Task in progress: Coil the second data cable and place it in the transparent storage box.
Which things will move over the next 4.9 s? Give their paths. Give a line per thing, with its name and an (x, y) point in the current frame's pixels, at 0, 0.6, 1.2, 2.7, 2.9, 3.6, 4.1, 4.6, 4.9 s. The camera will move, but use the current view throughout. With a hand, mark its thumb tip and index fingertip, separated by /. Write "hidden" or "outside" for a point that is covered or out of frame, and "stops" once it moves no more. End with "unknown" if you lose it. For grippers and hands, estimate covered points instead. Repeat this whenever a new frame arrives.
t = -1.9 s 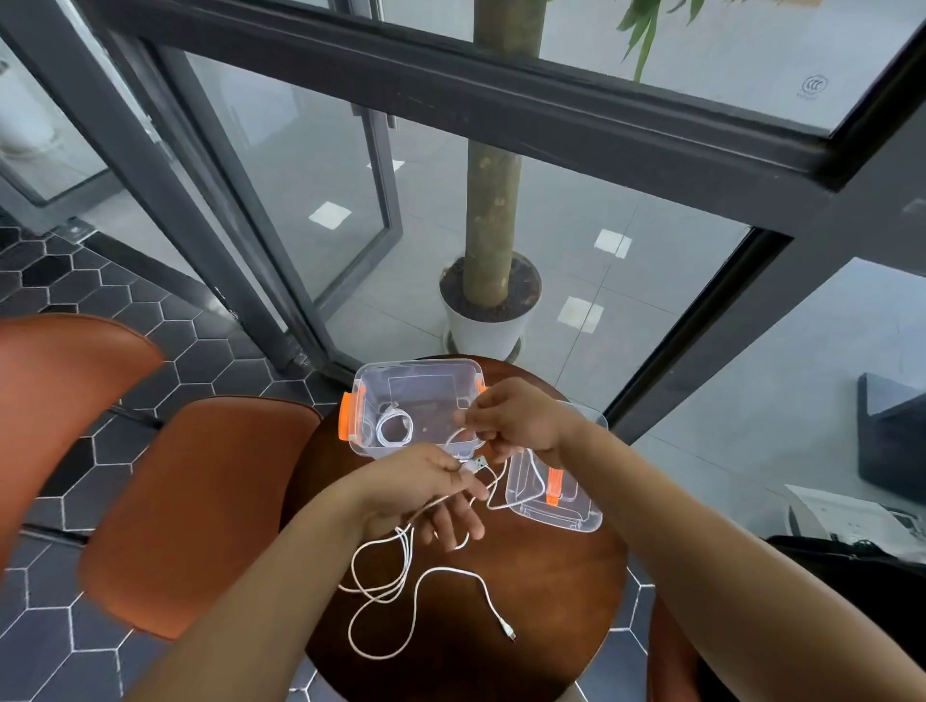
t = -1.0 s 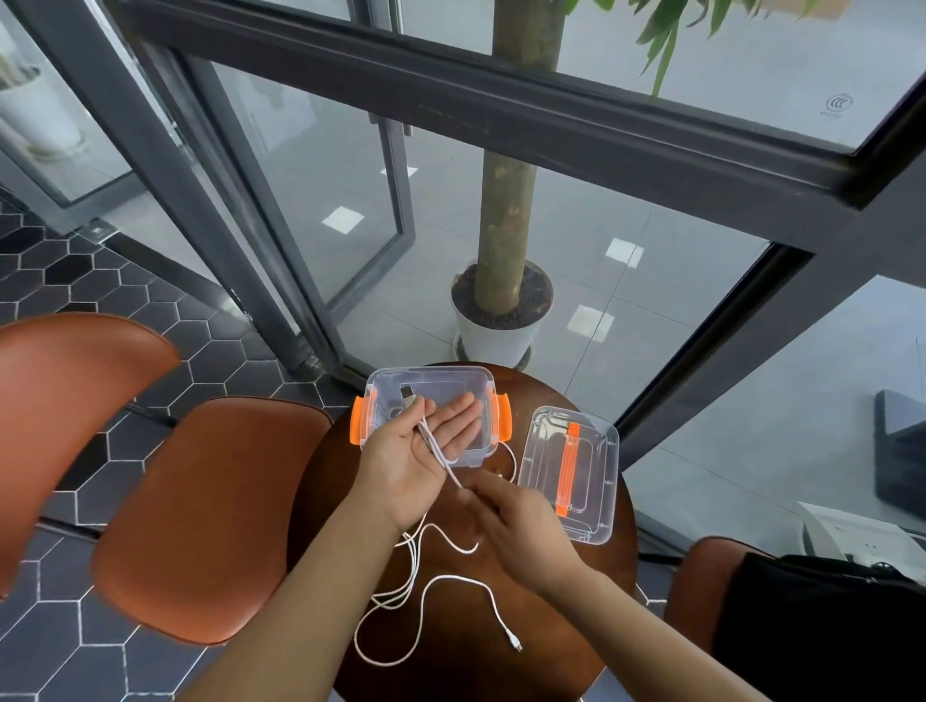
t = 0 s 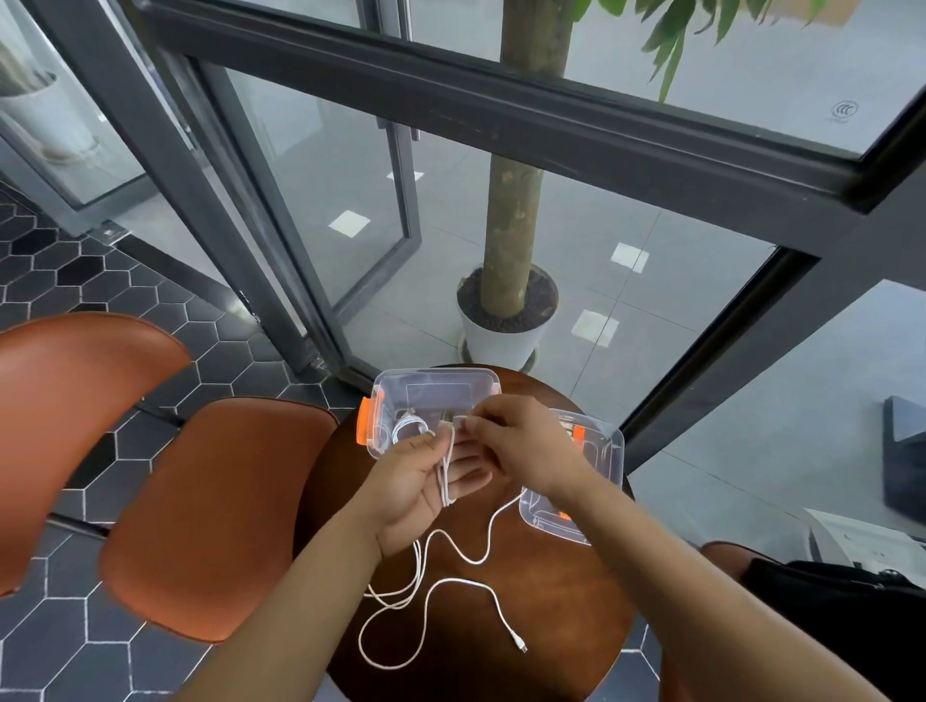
white USB data cable: (447, 463) (435, 445) (437, 459) (473, 430) (477, 429) (476, 420) (486, 416) (490, 410) (480, 402)
left hand: (448, 426)/(484, 432) (438, 409)/(459, 399) (428, 411)/(463, 415) (485, 429)/(493, 448) (472, 413)/(499, 426) (494, 423)/(512, 417) (489, 403)/(499, 409) (470, 415)/(478, 405) (454, 408)/(462, 397)
right hand: (469, 416)/(475, 436) (449, 473)/(456, 466) (499, 457)/(499, 463) (480, 439)/(466, 453) (475, 434)/(463, 447) (493, 434)/(486, 427) (513, 418)/(504, 419) (511, 435)/(504, 416) (533, 444)/(532, 432)

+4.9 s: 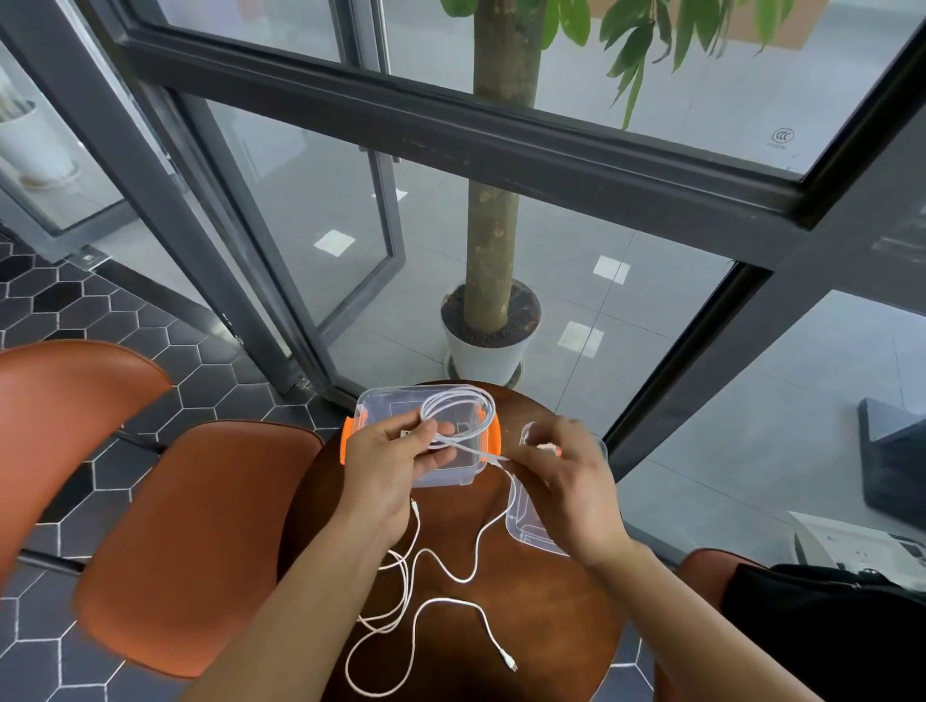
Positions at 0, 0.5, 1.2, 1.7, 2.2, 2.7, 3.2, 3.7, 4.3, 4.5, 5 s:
white USB data cable: (459, 418) (482, 436) (491, 447) (495, 463) (487, 446) (504, 471) (488, 486) (491, 494) (484, 478) (480, 475) (471, 476)
left hand: (433, 426)/(440, 414) (454, 445)/(469, 433) (461, 451)/(480, 440) (470, 458)/(484, 453) (455, 450)/(471, 442) (480, 451)/(500, 443) (472, 456)/(489, 469) (476, 466)/(485, 474) (469, 453)/(453, 431) (466, 465)/(468, 435) (453, 463)/(445, 431)
right hand: (512, 458)/(510, 447) (520, 410)/(504, 421) (520, 457)/(507, 449) (482, 469)/(478, 436) (562, 405)/(564, 401) (514, 460)/(504, 463) (497, 473)/(494, 471) (488, 469)/(494, 460) (498, 448)/(494, 450) (494, 446)/(491, 447) (482, 452)/(483, 457)

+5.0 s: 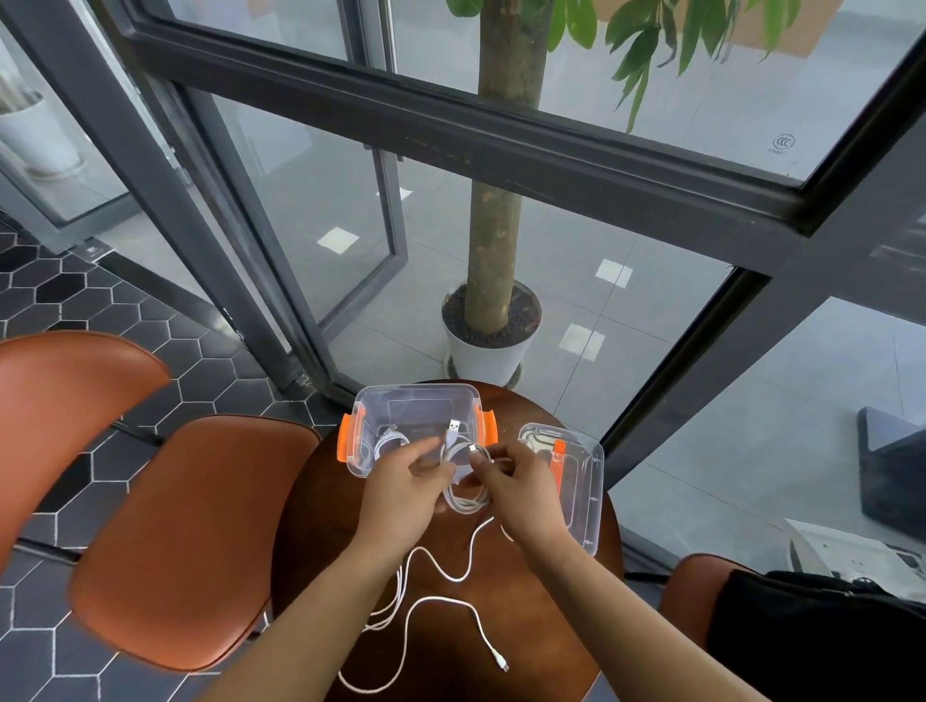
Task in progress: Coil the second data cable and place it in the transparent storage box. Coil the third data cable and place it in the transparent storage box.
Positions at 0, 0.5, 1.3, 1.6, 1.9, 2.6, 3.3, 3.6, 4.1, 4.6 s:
white USB data cable: (466, 475) (446, 462) (436, 431) (433, 443) stops
white USB data cable: (388, 599) (388, 599) (388, 599) (388, 599) (388, 599) (388, 599) (388, 599) (388, 599) (388, 599) (368, 579)
left hand: (448, 462)/(441, 429) (421, 454)/(428, 436) (412, 426)/(425, 416) (412, 441)/(422, 431) (421, 441)/(426, 444) (429, 452)/(434, 450) (422, 449)/(424, 423) (421, 445)/(412, 413) (407, 503)/(402, 478) (390, 563)/(390, 544)
right hand: (477, 451)/(478, 456) (461, 442)/(459, 456) (437, 402)/(443, 415) (448, 417)/(448, 422) (441, 427)/(442, 430) (442, 442)/(442, 435) (437, 423)/(436, 414) (440, 422)/(441, 406) (475, 485)/(478, 490) (443, 556)/(441, 556)

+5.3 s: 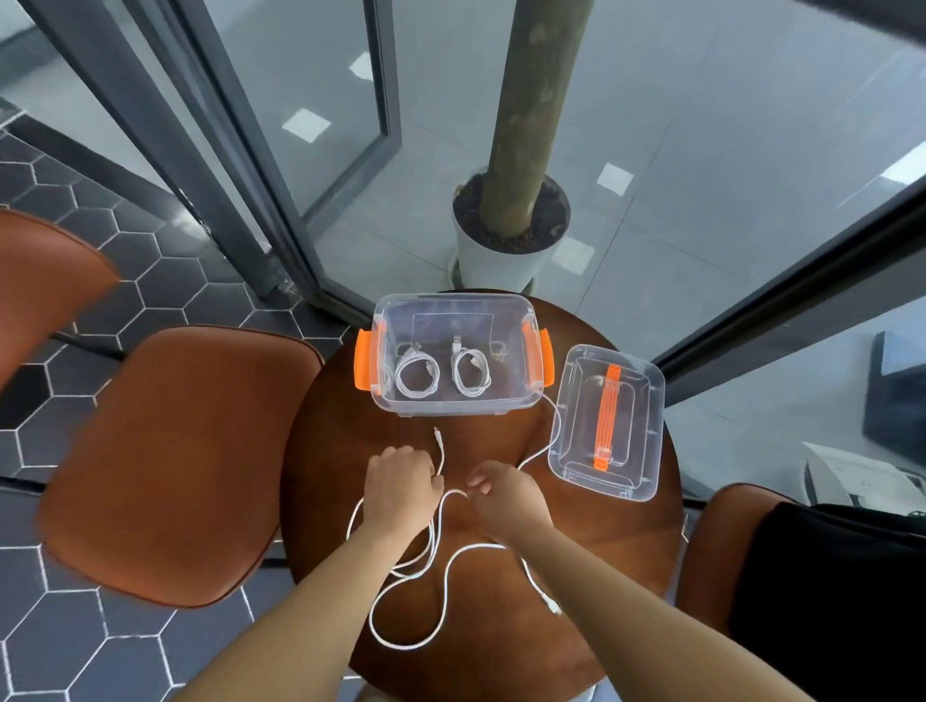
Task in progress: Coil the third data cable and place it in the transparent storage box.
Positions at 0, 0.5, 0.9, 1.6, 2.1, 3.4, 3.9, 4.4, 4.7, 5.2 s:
white USB data cable: (402, 531) (415, 524) (404, 513) (407, 449) (400, 466) (406, 434) (399, 399) (430, 427) (432, 422) (405, 372)
left hand: (438, 467)/(429, 469) (432, 471)/(435, 471) (331, 462)/(336, 470) (184, 349)/(214, 367) (300, 325)/(349, 324) (391, 394)/(437, 405) (341, 346)/(387, 348) (427, 385)/(482, 413) (433, 390)/(479, 394) (367, 336)/(422, 319)
right hand: (477, 490)/(465, 482) (464, 497)/(438, 479) (407, 503)/(408, 510) (499, 490)/(486, 464) (409, 501)/(401, 490) (424, 393)/(439, 401) (449, 476)/(449, 485) (495, 385)/(508, 414) (466, 351)/(473, 381) (440, 443)/(417, 418)

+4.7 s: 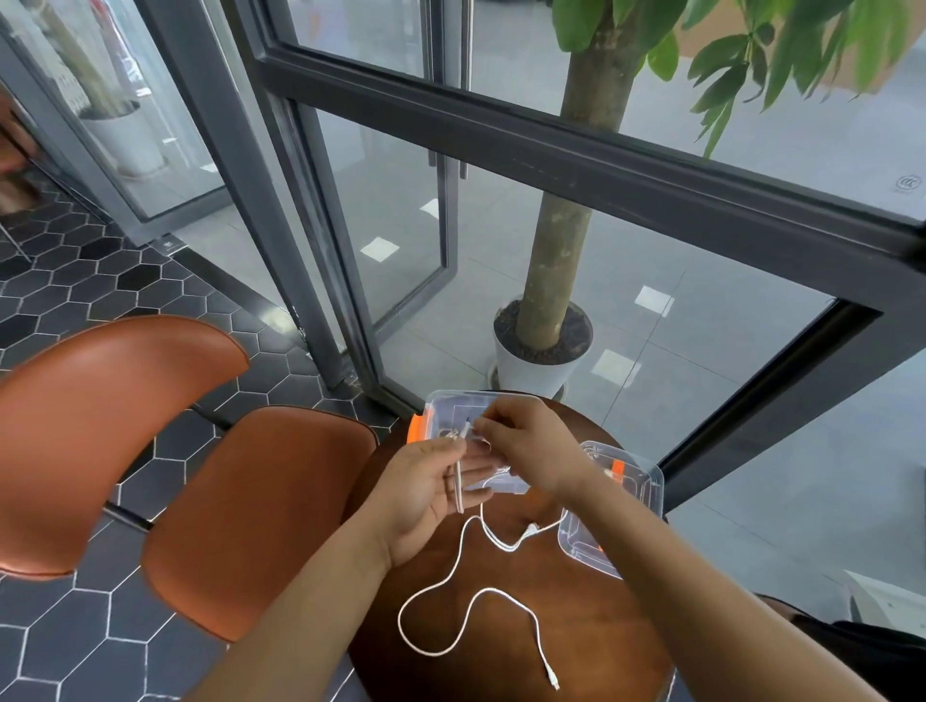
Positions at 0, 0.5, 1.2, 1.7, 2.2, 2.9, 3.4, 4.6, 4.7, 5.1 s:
white USB data cable: (460, 481) (444, 440) (465, 474) (454, 473) (451, 435) (484, 485) (465, 466) (472, 449) (472, 450) (486, 450)
left hand: (461, 444)/(489, 450) (426, 408)/(458, 402) (471, 435)/(501, 455) (446, 434)/(477, 441) (372, 380)/(460, 397) (430, 397)/(516, 458) (423, 404)/(487, 434) (467, 438)/(474, 429) (466, 439)/(471, 430) (487, 455)/(501, 452)
right hand: (482, 421)/(486, 440) (462, 473)/(450, 454) (495, 424)/(512, 438) (460, 444)/(451, 441) (478, 485)/(463, 489) (514, 434)/(502, 437) (486, 435)/(486, 445) (497, 468)/(492, 469) (491, 472)/(493, 466) (516, 462)/(526, 462)

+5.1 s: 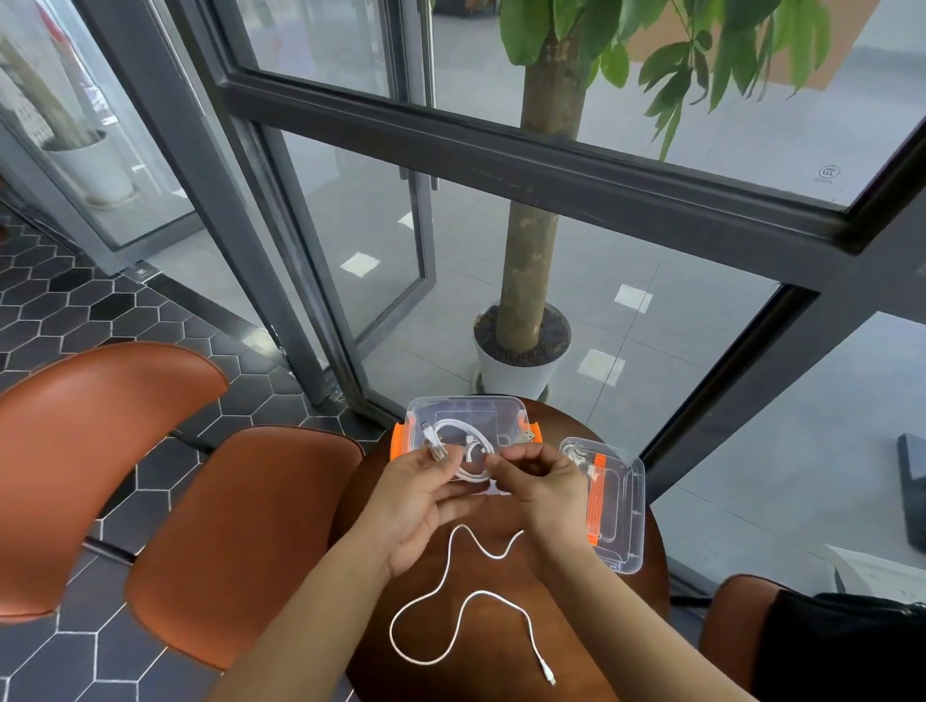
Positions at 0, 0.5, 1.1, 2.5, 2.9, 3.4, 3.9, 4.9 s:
white USB data cable: (462, 450) (476, 448) (488, 466) (489, 500) (502, 488) (498, 465) (465, 434) (441, 448)
left hand: (462, 455)/(477, 452) (473, 453)/(487, 458) (487, 475)/(494, 478) (473, 483)/(484, 472) (487, 475)/(494, 459) (472, 460)/(480, 443) (445, 431)/(451, 418) (440, 462)/(438, 455)
right hand: (491, 460)/(500, 459) (514, 456)/(530, 451) (508, 483)/(502, 457) (497, 497)/(505, 481) (523, 479)/(517, 473) (507, 462)/(517, 457) (477, 426)/(479, 424) (455, 443)/(455, 442)

